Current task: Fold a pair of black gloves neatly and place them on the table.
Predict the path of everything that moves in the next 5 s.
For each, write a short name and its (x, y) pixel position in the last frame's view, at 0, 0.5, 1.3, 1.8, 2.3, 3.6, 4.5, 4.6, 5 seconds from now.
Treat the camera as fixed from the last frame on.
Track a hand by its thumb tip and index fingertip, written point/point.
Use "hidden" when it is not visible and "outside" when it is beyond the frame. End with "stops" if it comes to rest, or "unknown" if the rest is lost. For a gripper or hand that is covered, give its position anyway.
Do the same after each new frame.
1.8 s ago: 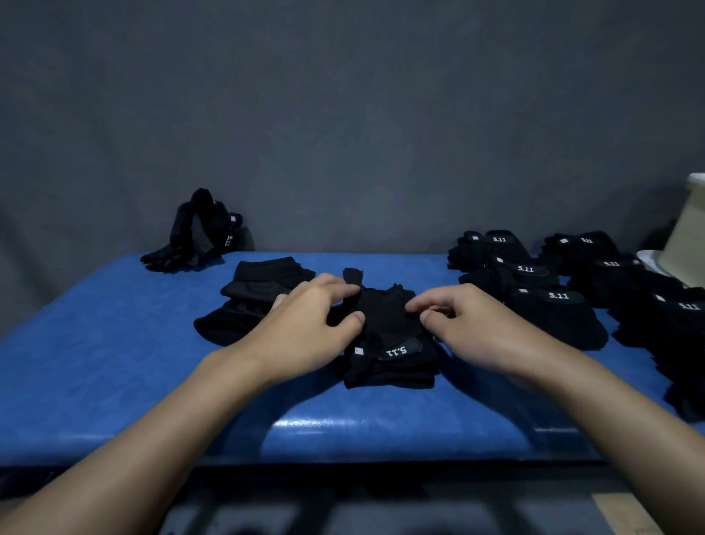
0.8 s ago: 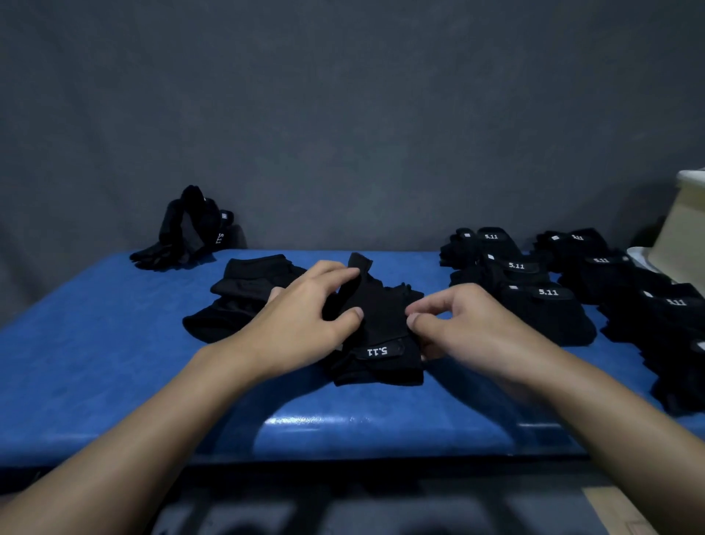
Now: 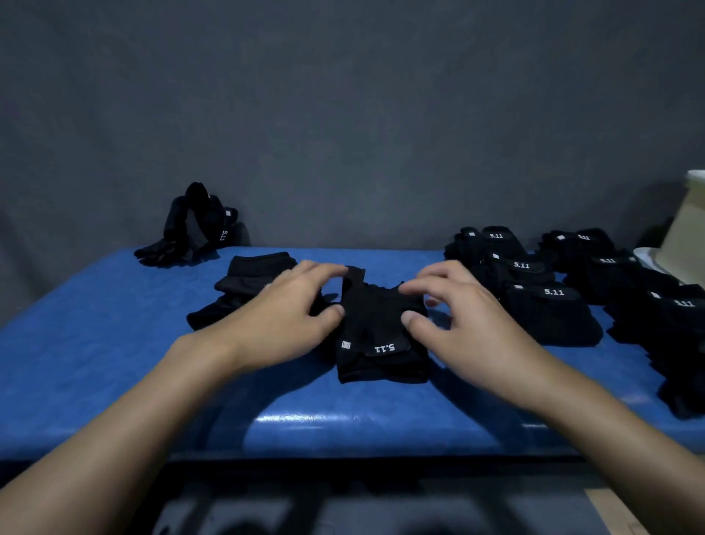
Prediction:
pair of black fingerless gloves: (381, 329) (381, 326) (378, 329) (366, 327) (371, 329) (378, 327) (378, 318) stops
left hand: (345, 303)/(351, 266) (305, 307)/(332, 280) (374, 350)/(366, 297) (358, 348)/(348, 291) (361, 344)/(366, 302) (368, 359)/(374, 329) (359, 326)/(359, 278) (360, 318)/(356, 273) (353, 305)/(356, 266)
right hand: (395, 315)/(392, 294) (391, 367)/(378, 354) (381, 347)/(377, 302) (371, 354)/(374, 289) (378, 373)/(365, 303) (404, 361)/(377, 348) (393, 315)/(392, 297) (392, 309)/(393, 282) (391, 310)/(384, 273)

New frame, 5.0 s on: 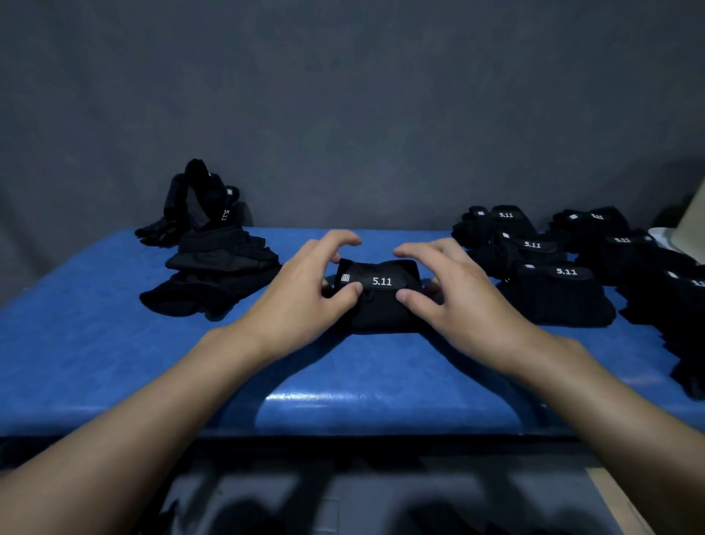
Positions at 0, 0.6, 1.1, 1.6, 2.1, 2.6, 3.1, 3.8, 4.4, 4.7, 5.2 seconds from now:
pair of black fingerless gloves: (379, 296) (375, 302) (375, 303) (378, 312) (441, 357) (572, 368) (605, 355) (606, 353) (602, 355) (559, 341) (559, 341)
left hand: (359, 284)/(362, 244) (365, 305)/(360, 284) (365, 311)/(355, 286) (367, 334)/(361, 299) (424, 388)/(421, 333) (577, 403)/(543, 336) (623, 376)/(570, 334) (619, 373)/(568, 334) (597, 343)/(553, 311) (444, 265)/(414, 252) (171, 215)/(179, 208)
right hand: (398, 290)/(391, 251) (385, 310)/(383, 289) (383, 310)/(379, 282) (387, 326)/(385, 288) (459, 379)/(446, 321) (594, 395)/(582, 331) (625, 371)/(615, 313) (628, 368)/(618, 303) (623, 347)/(619, 288) (510, 302)/(499, 265) (273, 292)/(260, 271)

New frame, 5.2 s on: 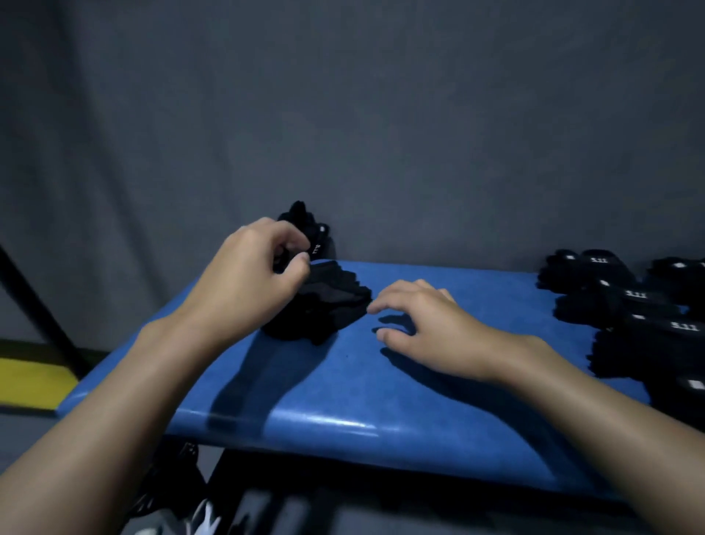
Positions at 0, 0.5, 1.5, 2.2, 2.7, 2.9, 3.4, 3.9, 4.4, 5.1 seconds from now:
black fingerless glove: (328, 285) (321, 288) (353, 298) (365, 287) (392, 295) (410, 286) (475, 318) (478, 326) (458, 328) (451, 328)
left hand: (301, 256)/(307, 250) (295, 286)/(298, 267) (334, 308)/(338, 281) (334, 287)/(351, 274) (356, 283)/(383, 279) (364, 285)/(384, 280) (444, 315)/(462, 300) (469, 321)/(459, 325) (461, 343)/(441, 297) (445, 336)/(438, 301)
right hand: (375, 326)/(362, 306) (344, 314)/(336, 293) (374, 309)/(383, 289) (384, 302)/(380, 281) (403, 280)/(401, 247) (431, 266)/(427, 257) (488, 298)/(497, 266) (487, 336)/(496, 305) (469, 340)/(468, 305) (451, 346)/(453, 289)

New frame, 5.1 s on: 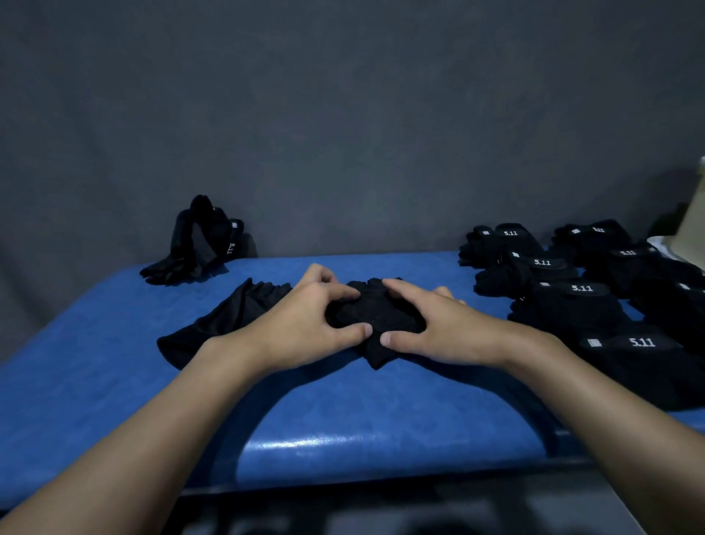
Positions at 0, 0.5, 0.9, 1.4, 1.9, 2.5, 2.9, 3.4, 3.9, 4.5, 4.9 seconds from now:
black fingerless glove: (376, 319) (372, 325) (368, 326) (329, 331) (358, 368) stops
black fingerless glove: (220, 321) (220, 321) (220, 321) (246, 328) (233, 325) (226, 308) (250, 298) (306, 279) (353, 293) (350, 312) (354, 316)
left hand: (370, 328)/(363, 292) (368, 323)/(370, 294) (372, 340)/(362, 299) (241, 309)/(246, 290) (229, 308)/(231, 287) (245, 270)/(264, 245) (266, 282)/(270, 240) (305, 281)/(312, 240) (333, 278)/(346, 259) (346, 311)/(339, 282) (358, 327)/(340, 290)
right hand: (375, 338)/(376, 277) (372, 326)/(373, 292) (375, 342)/(376, 296) (318, 337)/(310, 310) (282, 330)/(274, 301) (287, 308)/(264, 267) (298, 285)/(302, 291) (362, 288)/(334, 253) (377, 300)/(378, 260) (373, 306)/(375, 299) (377, 310)/(375, 287)

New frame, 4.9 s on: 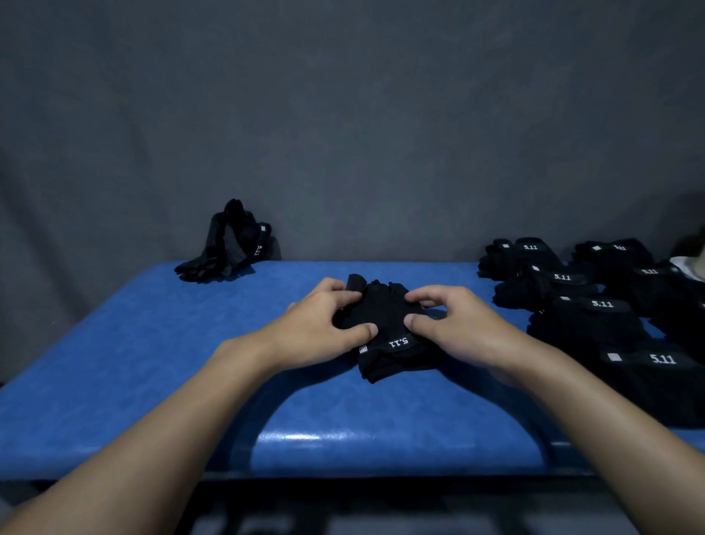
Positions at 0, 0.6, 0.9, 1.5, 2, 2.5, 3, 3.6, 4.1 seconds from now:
left hand: (382, 330)/(363, 295) (381, 317)/(367, 277) (377, 324)/(365, 290) (381, 337)/(372, 287) (378, 341)/(359, 292) (375, 349)/(367, 296) (374, 350)/(363, 303) (386, 360)/(387, 314) (381, 371)/(386, 331)
right hand: (400, 314)/(398, 293) (404, 306)/(409, 285) (404, 323)/(405, 308) (389, 340)/(391, 305) (390, 341)/(390, 298) (389, 346)/(401, 286) (388, 343)/(404, 293) (408, 327)/(395, 320) (415, 365)/(393, 338)

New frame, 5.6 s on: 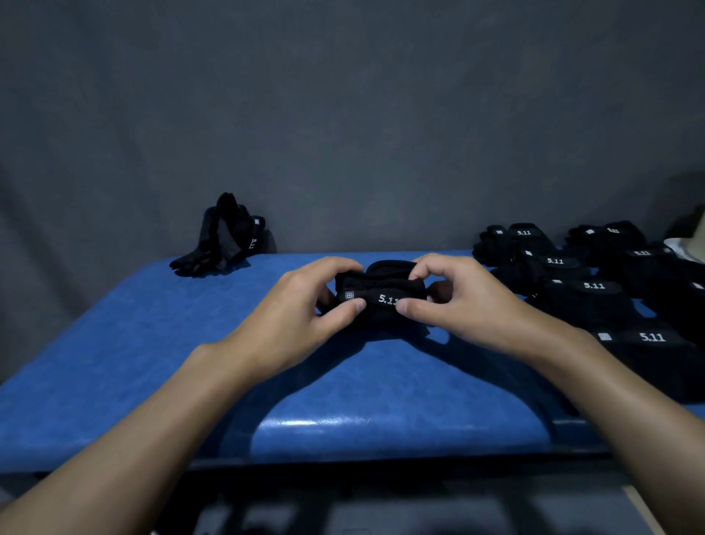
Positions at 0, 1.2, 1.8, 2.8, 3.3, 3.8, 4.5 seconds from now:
black fingerless glove: (383, 307) (400, 401) (395, 394) (394, 400) (393, 400) (393, 392) (390, 352)
black fingerless glove: (383, 280) (389, 350) (379, 333) (383, 337) (381, 341) (386, 338) (389, 319)
left hand: (359, 302)/(365, 276) (367, 320)/(362, 307) (352, 312)/(355, 281) (375, 355)/(362, 280) (376, 356)/(374, 300) (382, 414)/(391, 356) (371, 337)/(371, 327)
right hand: (396, 304)/(413, 299) (401, 330)/(403, 319) (390, 323)/(393, 289) (395, 349)/(402, 291) (407, 347)/(395, 337) (423, 414)/(399, 370) (411, 362)/(399, 319)

